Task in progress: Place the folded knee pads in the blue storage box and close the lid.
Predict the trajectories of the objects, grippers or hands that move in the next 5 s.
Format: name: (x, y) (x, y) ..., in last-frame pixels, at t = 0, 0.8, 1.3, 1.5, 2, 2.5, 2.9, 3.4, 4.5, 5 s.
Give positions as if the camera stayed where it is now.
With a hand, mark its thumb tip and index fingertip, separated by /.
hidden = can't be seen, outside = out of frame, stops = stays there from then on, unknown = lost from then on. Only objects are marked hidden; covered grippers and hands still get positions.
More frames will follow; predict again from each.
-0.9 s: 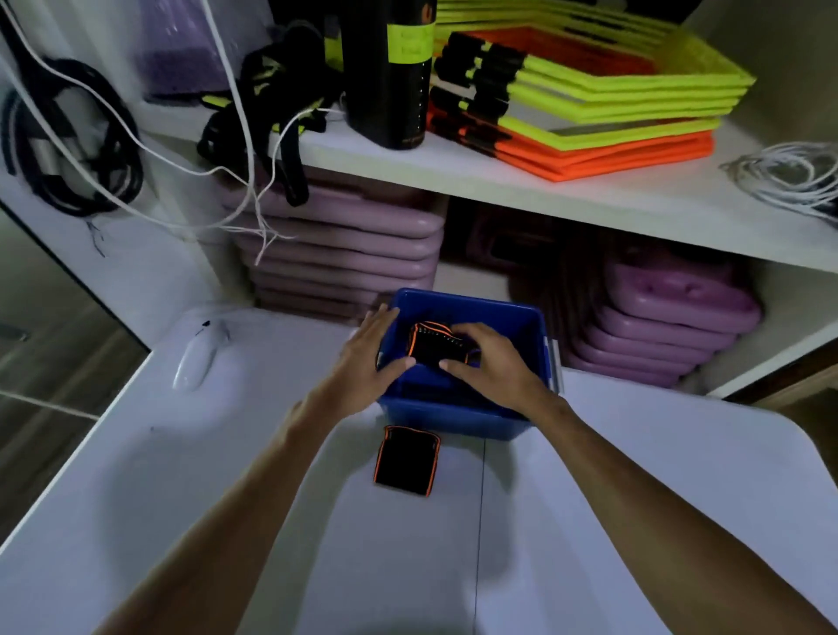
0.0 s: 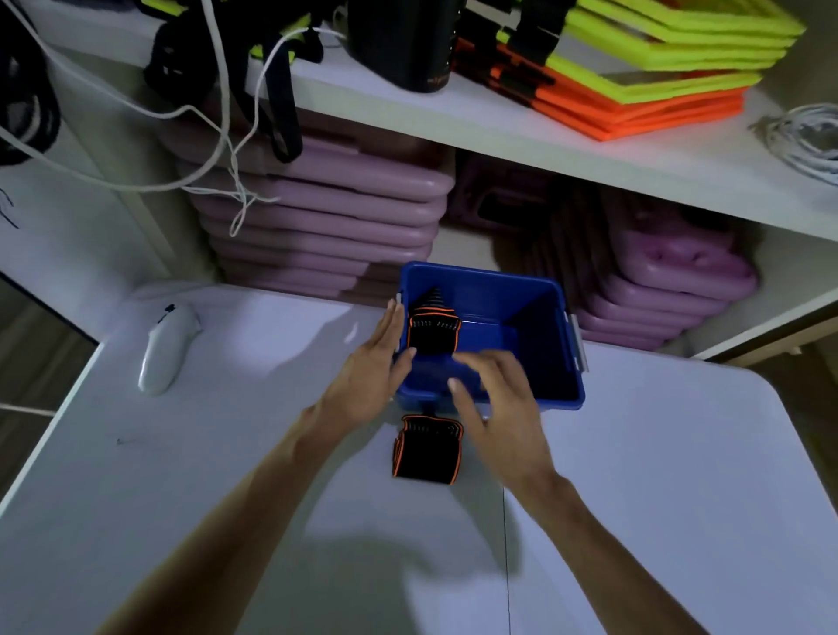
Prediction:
black knee pad with orange trim: (428, 449) (424, 449) (490, 429) (533, 324) (485, 332) (523, 340) hidden hidden hidden hidden
left hand: (413, 349)/(397, 302) (409, 348)/(400, 301) (408, 351)/(401, 300) (408, 351)/(401, 301) (411, 350)/(402, 300) (465, 320)/(438, 257) outside unknown
right hand: (456, 381)/(459, 353) (429, 454)/(429, 422) (507, 435)/(504, 399) (531, 342)/(532, 311) (494, 332)/(494, 314) (552, 283)/(565, 259) outside unknown

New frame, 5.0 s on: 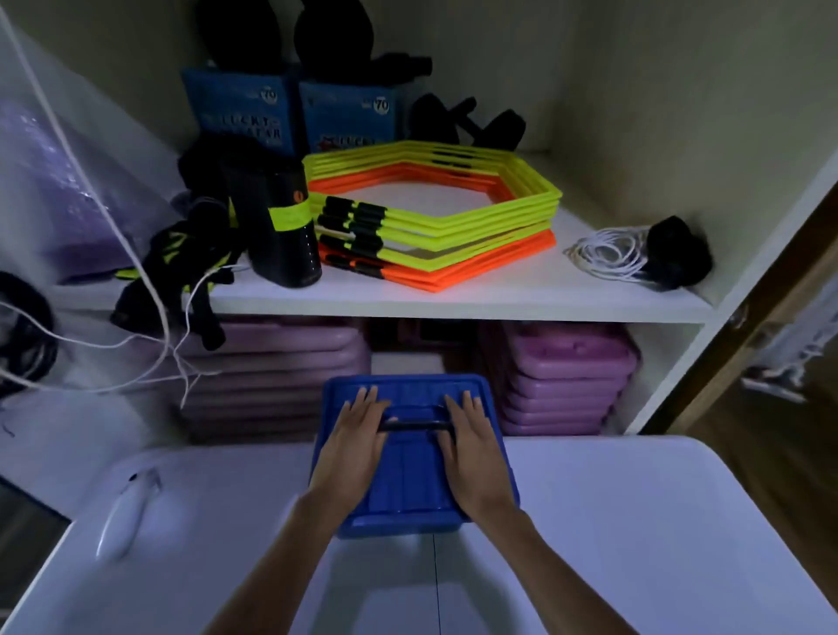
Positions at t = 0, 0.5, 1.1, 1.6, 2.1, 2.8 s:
blue storage box lid with handle: (412, 448) (395, 448) (388, 451) stops
left hand: (387, 422)/(388, 393) (383, 435)/(374, 404) (354, 431)/(306, 416) (354, 432)/(322, 408) (362, 431)/(334, 405) (367, 436)/(352, 403)
right hand: (437, 424)/(447, 391) (413, 432)/(431, 401) (415, 428)/(428, 398) (416, 429)/(429, 400) (424, 436)/(479, 406) (416, 435)/(439, 404)

